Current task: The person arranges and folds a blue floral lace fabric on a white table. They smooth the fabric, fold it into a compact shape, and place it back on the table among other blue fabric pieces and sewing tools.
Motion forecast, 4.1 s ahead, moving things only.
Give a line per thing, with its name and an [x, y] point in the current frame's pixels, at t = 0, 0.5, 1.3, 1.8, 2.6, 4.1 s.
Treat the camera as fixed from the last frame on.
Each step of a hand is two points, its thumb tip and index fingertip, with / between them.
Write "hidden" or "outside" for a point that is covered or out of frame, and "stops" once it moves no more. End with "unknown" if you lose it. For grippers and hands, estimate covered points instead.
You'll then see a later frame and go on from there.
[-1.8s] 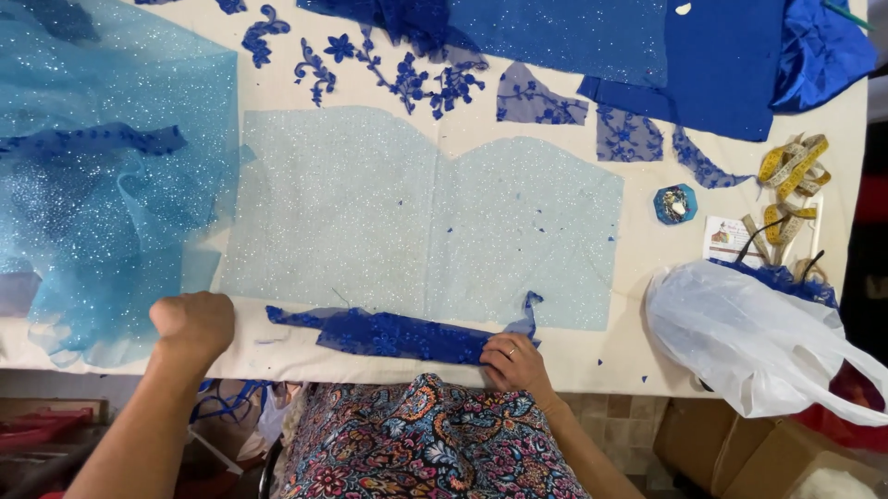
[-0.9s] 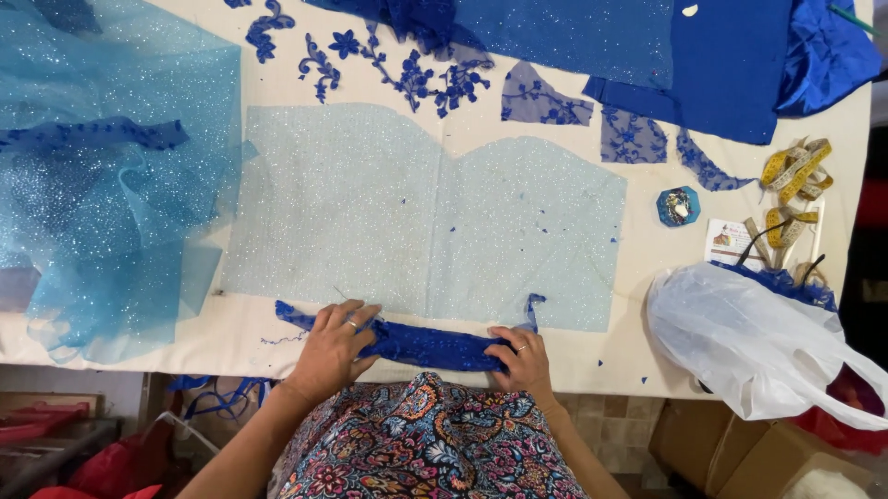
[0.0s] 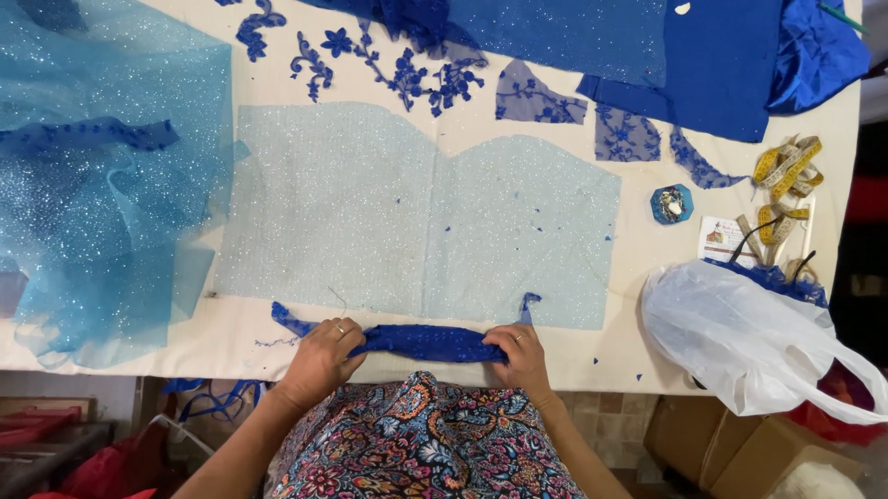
large blue floral lace piece: [427, 342] [424, 336] [423, 300] [417, 290] [410, 277] [424, 236]
left hand: [369, 352]/[360, 346] [366, 342]/[357, 336] [353, 295]/[344, 292] [305, 271]/[299, 273] [282, 241]/[275, 220] [328, 205]/[334, 189]
right hand: [491, 347]/[486, 343] [488, 339]/[484, 337] [489, 299]/[500, 298] [502, 287]/[519, 273] [497, 283]/[506, 268] [516, 203]/[521, 198]

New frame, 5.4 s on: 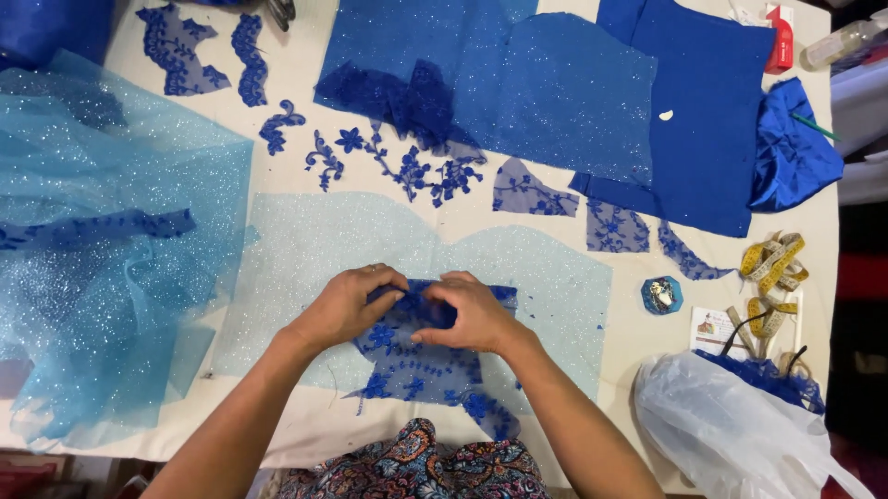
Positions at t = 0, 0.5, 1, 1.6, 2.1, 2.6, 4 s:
large blue floral lace piece: [423, 342] [423, 307] [421, 302] [422, 292] [423, 289] stops
left hand: [398, 296]/[408, 292] [391, 215]/[398, 209] [383, 224]/[374, 216] [386, 206]/[383, 202] [381, 199]/[379, 197] [379, 199]/[374, 197] [385, 206]/[388, 200]
right hand: [414, 341]/[425, 306] [509, 245]/[515, 249] [486, 271]/[496, 270] [527, 230]/[530, 229] [536, 233]/[537, 232] [538, 228]/[539, 227] [524, 281]/[538, 274]

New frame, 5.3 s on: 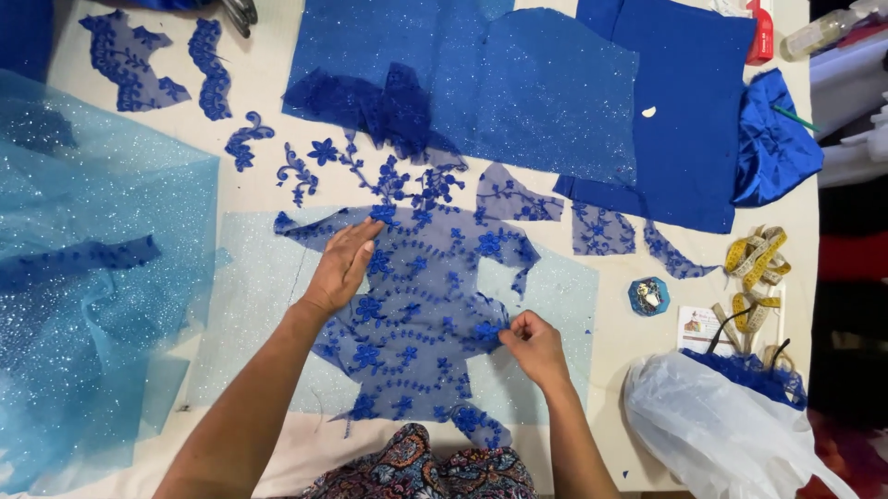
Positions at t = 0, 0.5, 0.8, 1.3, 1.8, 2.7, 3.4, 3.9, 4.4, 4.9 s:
left hand: [367, 243]/[381, 224] [400, 282]/[393, 240] [404, 295]/[396, 245] [406, 304]/[399, 246] [406, 307]/[400, 244] [304, 231]/[299, 225] [309, 227]/[310, 225] [312, 217]/[314, 216] [313, 220]/[308, 213] [308, 221]/[298, 214]
right hand: [504, 336]/[509, 337] [520, 319]/[523, 320] [521, 311]/[525, 306] [534, 246]/[537, 243] [552, 229]/[555, 224] [526, 253]/[536, 251] [534, 244]/[544, 249] [551, 242]/[565, 243] [533, 243]/[542, 241] [560, 250]/[576, 240]

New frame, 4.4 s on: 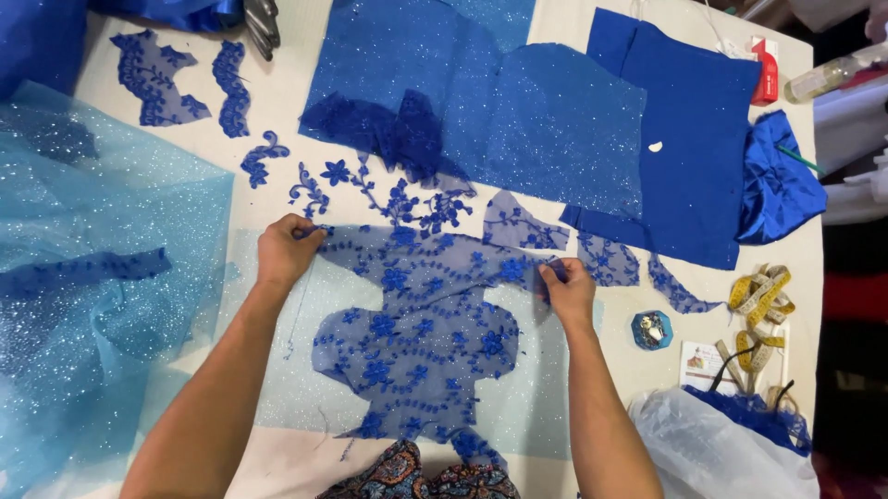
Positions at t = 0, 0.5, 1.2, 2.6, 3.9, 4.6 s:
left hand: [322, 239]/[317, 232] [317, 240]/[307, 233] [419, 321]/[400, 272] [449, 325]/[449, 282] [356, 439]/[348, 440] [360, 421]/[359, 411]
right hand: [538, 271]/[547, 270] [565, 280]/[580, 270] [490, 330]/[499, 329] [462, 286]/[463, 274] [460, 469]/[465, 472] [488, 408]/[487, 422]

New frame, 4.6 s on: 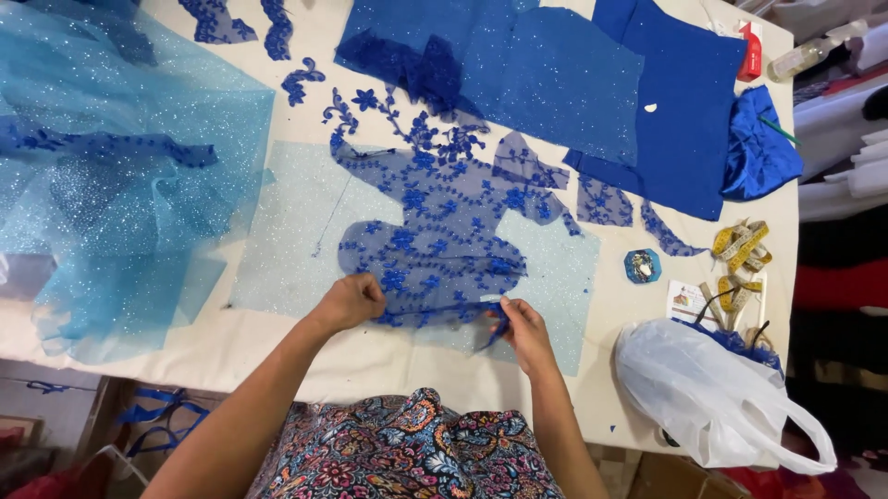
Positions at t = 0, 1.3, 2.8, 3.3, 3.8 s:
left hand: [383, 312]/[381, 305] [248, 286]/[212, 275] [409, 249]/[407, 234] [418, 257]/[416, 254] [397, 302]/[407, 294]
right hand: [500, 298]/[499, 311] [571, 345]/[599, 351] [510, 246]/[525, 235] [523, 267]/[528, 266] [500, 363]/[505, 355]

